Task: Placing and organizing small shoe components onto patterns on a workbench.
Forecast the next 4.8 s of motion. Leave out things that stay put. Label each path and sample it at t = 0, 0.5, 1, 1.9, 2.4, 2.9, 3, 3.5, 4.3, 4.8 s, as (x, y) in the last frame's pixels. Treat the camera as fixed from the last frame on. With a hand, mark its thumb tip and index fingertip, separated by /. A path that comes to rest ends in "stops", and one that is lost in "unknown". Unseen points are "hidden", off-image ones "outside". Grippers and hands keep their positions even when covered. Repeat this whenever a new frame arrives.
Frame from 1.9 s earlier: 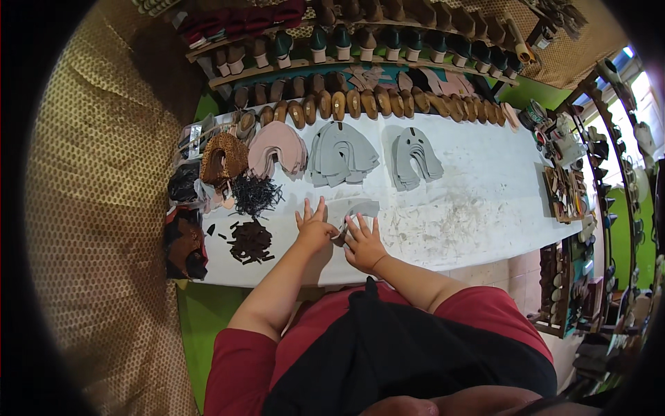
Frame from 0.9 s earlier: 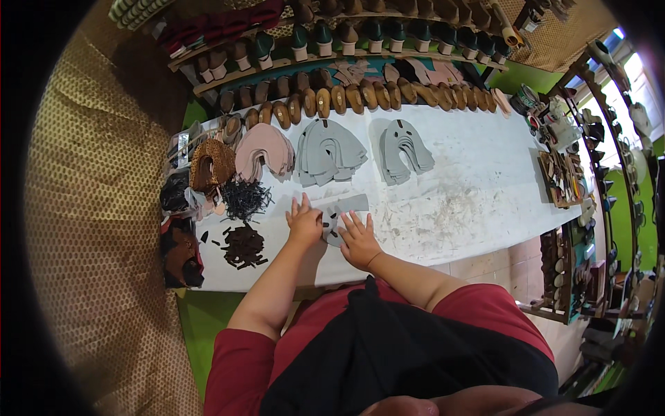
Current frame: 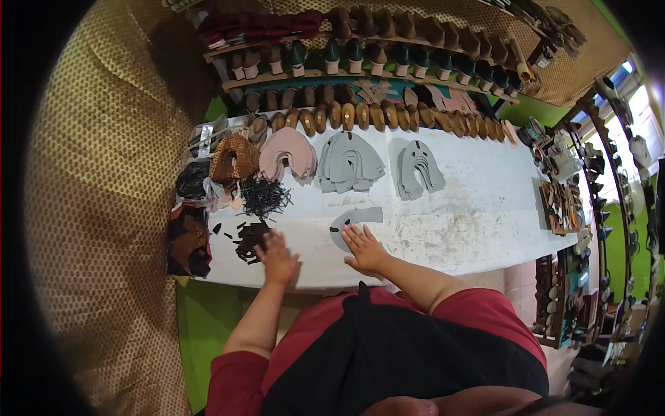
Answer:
left hand: (296, 256)/(280, 231) (250, 253)/(228, 241) (255, 253)/(234, 240) (255, 253)/(235, 240) unknown
right hand: (346, 259)/(346, 232) (329, 239)/(341, 208) (324, 227)/(337, 196) (322, 237)/(333, 206) (336, 253)/(349, 223) (340, 264)/(348, 237) (340, 260)/(348, 235) (333, 250)/(338, 216) (319, 241)/(323, 210) (323, 237)/(325, 208)

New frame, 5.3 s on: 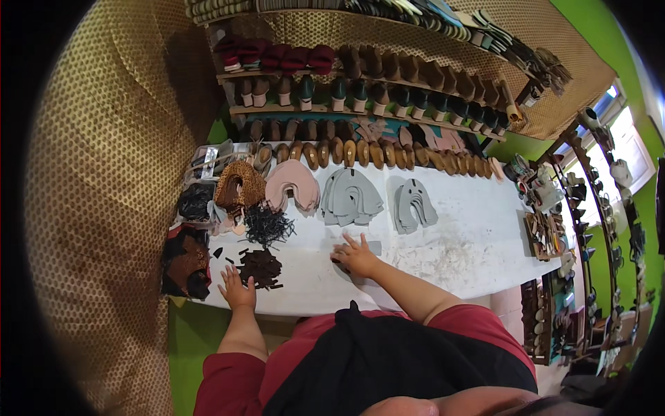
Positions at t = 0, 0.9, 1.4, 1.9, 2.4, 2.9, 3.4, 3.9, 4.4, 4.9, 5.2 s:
grey U-shaped shoe upper piece: (351, 253) (399, 247) (418, 210) (415, 192) stops
grey U-shaped shoe upper piece: (350, 183) (350, 183) (350, 183) (350, 183) (347, 181) (388, 227) (354, 267) (361, 264) (347, 260) (353, 260) (353, 260)
small dark brown strip: hidden hidden hidden hidden hidden hidden hidden hidden hidden (281, 265) (296, 257)
left hand: (251, 279)/(232, 266) (309, 263)/(297, 239) (329, 260)/(315, 236) (330, 262)/(317, 239) (330, 262)/(316, 239) (330, 258)/(316, 236) (328, 254)/(317, 232) (279, 279)/(264, 259) (242, 274)/(222, 262) unknown
right hand: (346, 265)/(333, 255) (405, 248)/(403, 246) (427, 209)/(424, 207) (382, 180)/(381, 170) (353, 185)/(354, 179) (392, 224)/(388, 220) (347, 256)/(342, 239) (350, 284)/(344, 262) (320, 274)/(319, 262) (283, 266)/(285, 263) (299, 261)/(299, 258)

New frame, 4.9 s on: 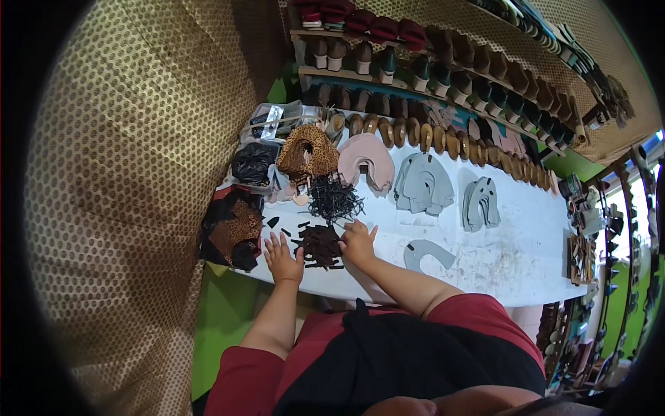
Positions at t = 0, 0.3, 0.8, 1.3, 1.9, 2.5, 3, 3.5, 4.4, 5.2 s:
small dark brown strip: (340, 242) (358, 237) (426, 247) (422, 248) (429, 248) (430, 249) (429, 248) (428, 248) (431, 249) (426, 246)
right hand: (341, 244)/(344, 240) (359, 241)/(360, 238) (427, 248)/(424, 245) (422, 246)/(420, 243) (423, 265)/(419, 249) (420, 272)/(419, 251) unknown

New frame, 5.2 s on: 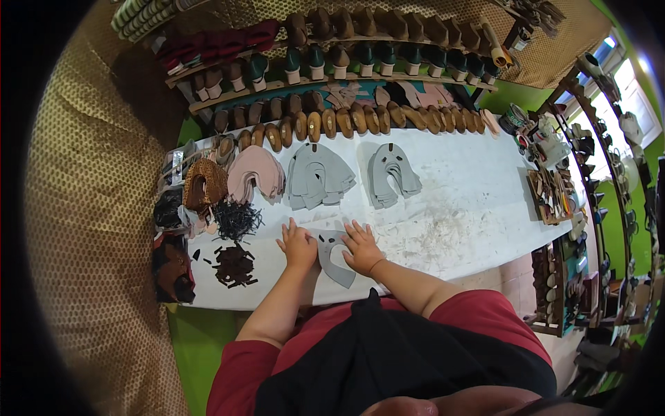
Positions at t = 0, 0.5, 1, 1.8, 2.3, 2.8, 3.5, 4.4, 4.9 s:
small dark brown strip: hidden hidden hidden hidden (261, 276) (309, 247) (330, 253) stops
left hand: (313, 242)/(312, 238) (339, 260)/(332, 235) (290, 275)/(280, 247) unknown
right hand: (346, 253)/(343, 238) (345, 253)/(346, 232) (349, 250)/(350, 228) (270, 257)/(269, 253) (266, 278)/(262, 272) (310, 253)/(312, 249) (330, 257)/(331, 255) (326, 270)/(330, 254) (325, 270)/(330, 260)

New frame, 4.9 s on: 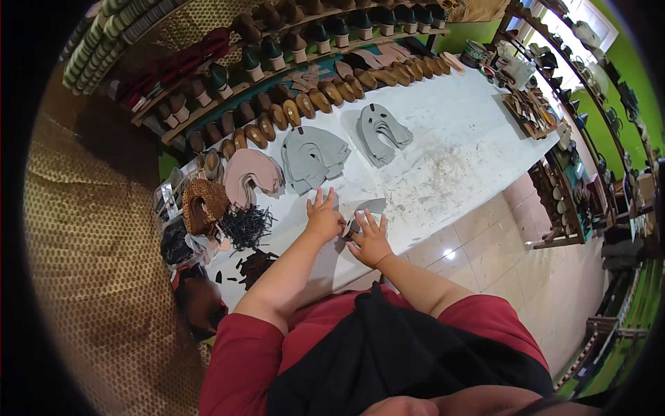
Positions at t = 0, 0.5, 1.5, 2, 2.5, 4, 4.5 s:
grey U-shaped shoe upper piece: (357, 216) (358, 216) (344, 215) stops
left hand: (340, 227)/(343, 223) (338, 223)/(338, 222) (342, 244)/(330, 215) (290, 291)/(252, 282) (298, 300)/(254, 281) unknown
right hand: (349, 246)/(351, 234) (350, 244)/(353, 234) (347, 246)/(350, 220) (348, 236)/(346, 210) (352, 248)/(341, 227) (347, 251)/(336, 218) (345, 246)/(333, 211)

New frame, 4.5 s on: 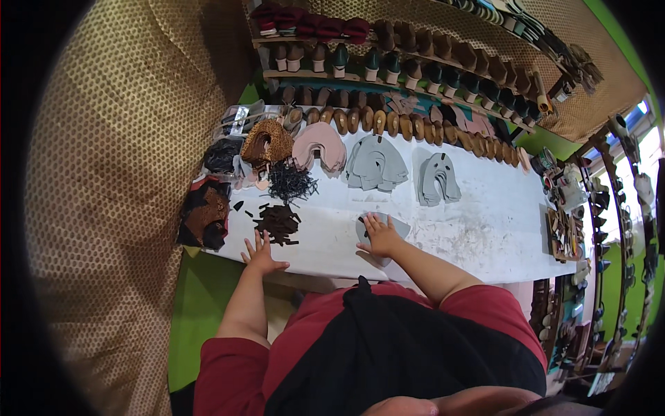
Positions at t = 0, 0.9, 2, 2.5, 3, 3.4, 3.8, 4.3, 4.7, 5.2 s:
grey U-shaped shoe upper piece: (374, 226) (374, 223) (379, 221) (377, 224) (379, 227) (439, 187) (440, 166) (450, 178) (438, 170) (433, 175)
right hand: (357, 249)/(365, 217) (356, 249)/(365, 218) (357, 249)/(373, 235) (372, 235)/(374, 214) (386, 224)/(386, 218) (441, 194)/(440, 189) (438, 161)/(441, 159) (449, 176)/(448, 173) (431, 163)/(442, 148) (415, 173)/(424, 158)

